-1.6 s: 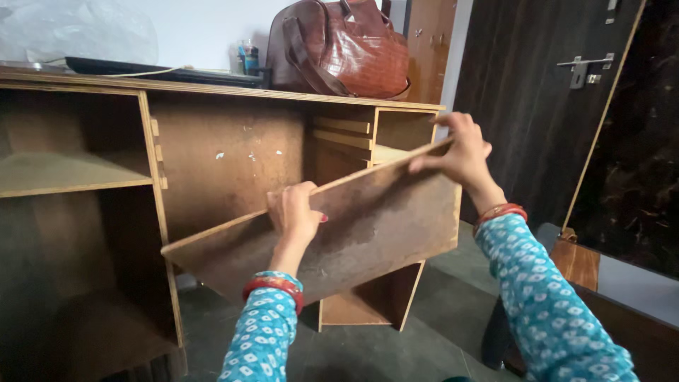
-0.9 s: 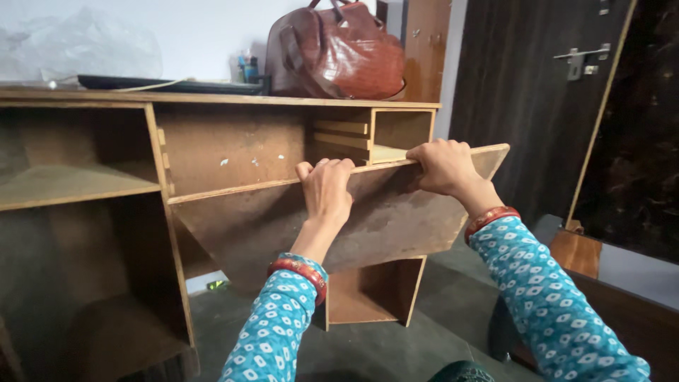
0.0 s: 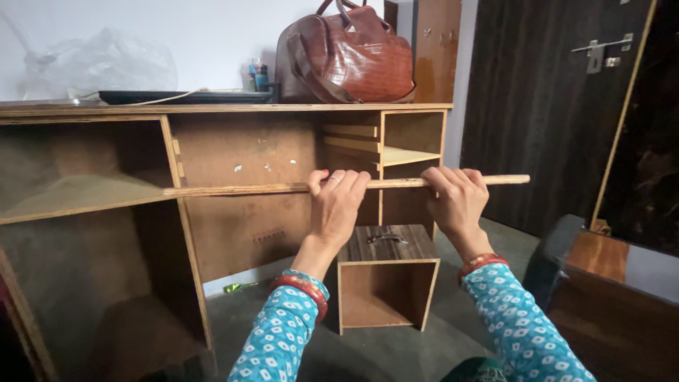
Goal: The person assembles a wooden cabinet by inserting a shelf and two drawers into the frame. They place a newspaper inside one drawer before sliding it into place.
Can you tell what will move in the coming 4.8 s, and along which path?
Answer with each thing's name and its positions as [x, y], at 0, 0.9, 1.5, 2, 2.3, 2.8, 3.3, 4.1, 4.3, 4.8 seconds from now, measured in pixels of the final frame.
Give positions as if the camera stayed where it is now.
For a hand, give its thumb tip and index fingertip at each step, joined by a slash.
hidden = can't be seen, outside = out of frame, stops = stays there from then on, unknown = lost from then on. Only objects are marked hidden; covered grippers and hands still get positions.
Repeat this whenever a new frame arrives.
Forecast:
dark wood-grain shelf board: [350, 186] [313, 171] [315, 185] [309, 186] [310, 185] [307, 185] [326, 182] [321, 195] [320, 194] [317, 233]
left hand: [359, 186]/[366, 180] [351, 174]/[353, 169] [308, 196]/[316, 175] [313, 204]/[315, 199] [313, 207]/[318, 197] [320, 203]/[321, 201] [327, 193]/[329, 192] [336, 210]/[337, 201] [332, 212]/[334, 197] [327, 244]/[331, 233]
right hand: [430, 180]/[428, 181] [405, 163]/[402, 161] [390, 183]/[388, 183] [395, 190]/[392, 188] [398, 187]/[394, 185] [399, 194]/[395, 187] [405, 182]/[401, 178] [406, 199]/[406, 196] [407, 198]/[403, 194] [392, 212]/[392, 206]

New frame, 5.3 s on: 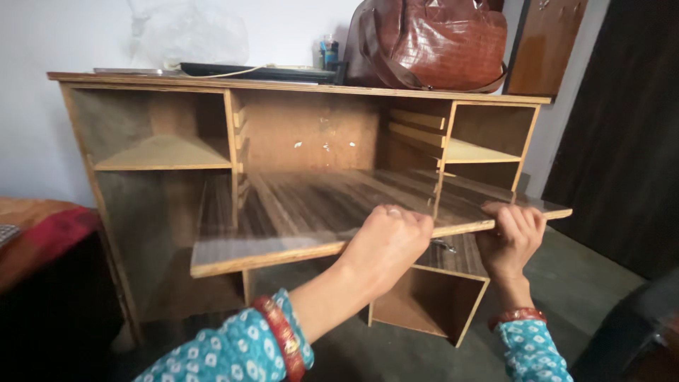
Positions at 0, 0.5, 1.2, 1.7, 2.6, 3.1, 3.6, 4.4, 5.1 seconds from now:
dark wood-grain shelf board: [366, 204] [383, 176] [381, 192] [379, 190] [367, 188] [356, 188] [349, 184] [347, 170] [334, 153]
left hand: [396, 242]/[404, 223] [410, 216]/[413, 204] [404, 222]/[410, 205] [395, 218]/[400, 209] [320, 218]/[340, 194] [304, 227]/[328, 197] [312, 221]/[331, 195] [316, 199]/[329, 186] [308, 174]/[315, 171]
right hand: [483, 217]/[486, 209] [495, 204]/[493, 202] [483, 207]/[483, 208] [488, 215]/[480, 211] [477, 210]/[472, 210] [478, 204]/[473, 205] [466, 207]/[465, 206] [437, 195]/[434, 185] [358, 181]/[361, 164]

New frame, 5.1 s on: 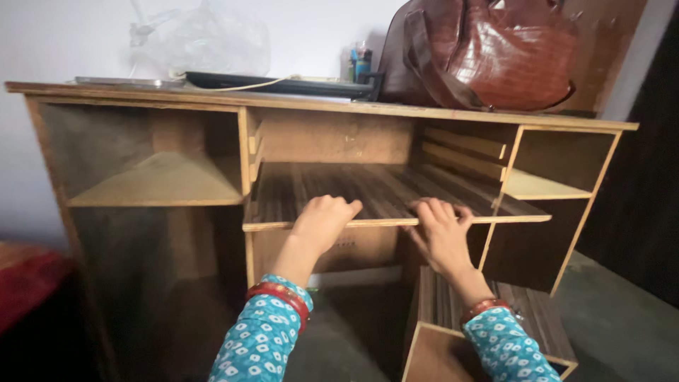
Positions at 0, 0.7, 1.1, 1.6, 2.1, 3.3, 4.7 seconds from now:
dark wood-grain shelf board: [377, 191] [366, 196] [367, 201] [372, 202] [371, 194] [360, 200] [366, 197]
left hand: [343, 216]/[351, 211] [381, 240]/[390, 194] [330, 242]/[330, 183] [343, 256]/[341, 195] [398, 276]/[405, 220] [386, 254]/[405, 215] [345, 216]/[341, 201]
right hand: [406, 228]/[412, 207] [389, 247]/[402, 201] [363, 253]/[374, 194] [351, 255]/[365, 192] [417, 254]/[424, 208] [443, 256]/[455, 216] [370, 242]/[367, 202]

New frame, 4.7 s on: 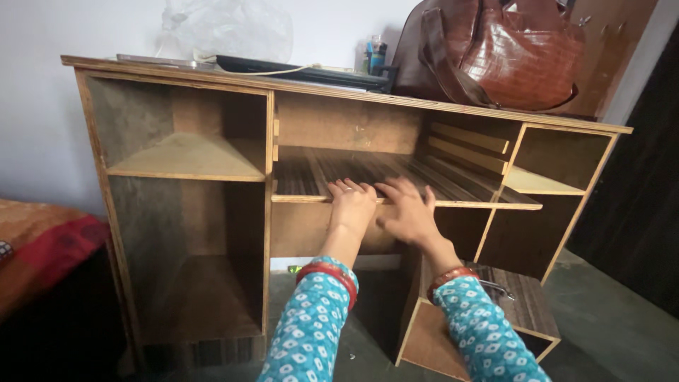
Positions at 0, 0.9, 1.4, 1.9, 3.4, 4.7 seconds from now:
dark wood-grain shelf board: [384, 176] [391, 174] [390, 170] [401, 207] [483, 229] [627, 223]
left hand: [364, 194]/[359, 181] [363, 191]/[358, 180] [368, 197]/[364, 189] [385, 225]/[382, 218] [439, 223]/[444, 219] [630, 162]/outside
right hand: [387, 216]/[385, 181] [409, 200]/[396, 176] [418, 197]/[406, 181] [438, 236]/[418, 218] [499, 238]/[487, 220] [661, 245]/outside

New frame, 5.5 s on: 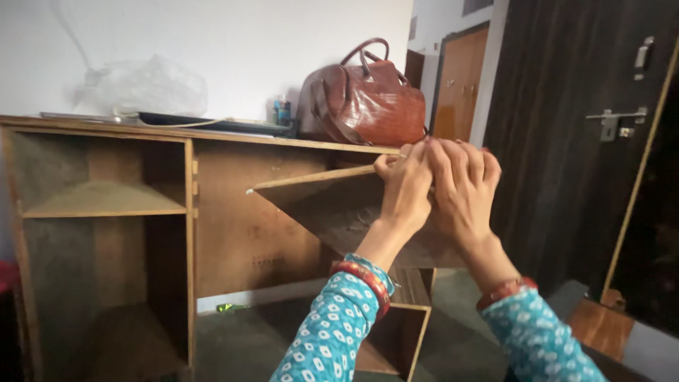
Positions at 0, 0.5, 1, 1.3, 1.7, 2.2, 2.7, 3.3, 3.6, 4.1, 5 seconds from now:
dark wood-grain shelf board: [382, 212] [409, 221] [474, 229] [489, 229] [487, 237] [497, 234] [496, 219] [408, 237] [384, 248] [360, 234] [340, 200]
left hand: [430, 179]/[440, 149] [365, 205]/[373, 163] [421, 194]/[437, 178] [439, 192]/[454, 170] [411, 231]/[399, 164] [436, 243]/[417, 199] [448, 207]/[455, 173] [397, 223]/[411, 175] [346, 243]/[355, 230] [357, 235]/[364, 231] [316, 198]/[320, 197]
right hand: [426, 174]/[433, 138] [463, 206]/[479, 166] [452, 217]/[461, 183] [452, 203]/[461, 183] [485, 213]/[513, 205] [518, 219]/[555, 209] [578, 202]/[662, 169] [456, 228]/[476, 208] [439, 236]/[453, 223] [422, 233]/[432, 216] [395, 200]/[395, 200]

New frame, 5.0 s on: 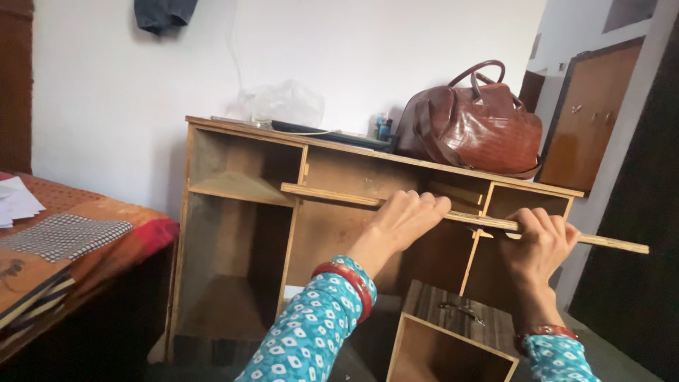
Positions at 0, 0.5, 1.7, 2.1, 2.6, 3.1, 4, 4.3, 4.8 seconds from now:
dark wood-grain shelf board: [451, 218] [436, 226] [411, 230] [403, 224] [402, 227] [392, 221] [382, 208] stops
left hand: [428, 212]/[432, 211] [420, 223]/[425, 221] [421, 244]/[423, 243] [412, 241]/[415, 239] [394, 248]/[400, 242] [395, 261]/[409, 230] [384, 258]/[388, 215] [382, 257]/[387, 214] [372, 251]/[387, 214]
right hand: [511, 227]/[511, 227] [494, 236]/[495, 232] [484, 251]/[482, 254] [479, 250]/[476, 253] [429, 265]/[446, 236] [421, 257]/[438, 229] [400, 260]/[424, 220] stops

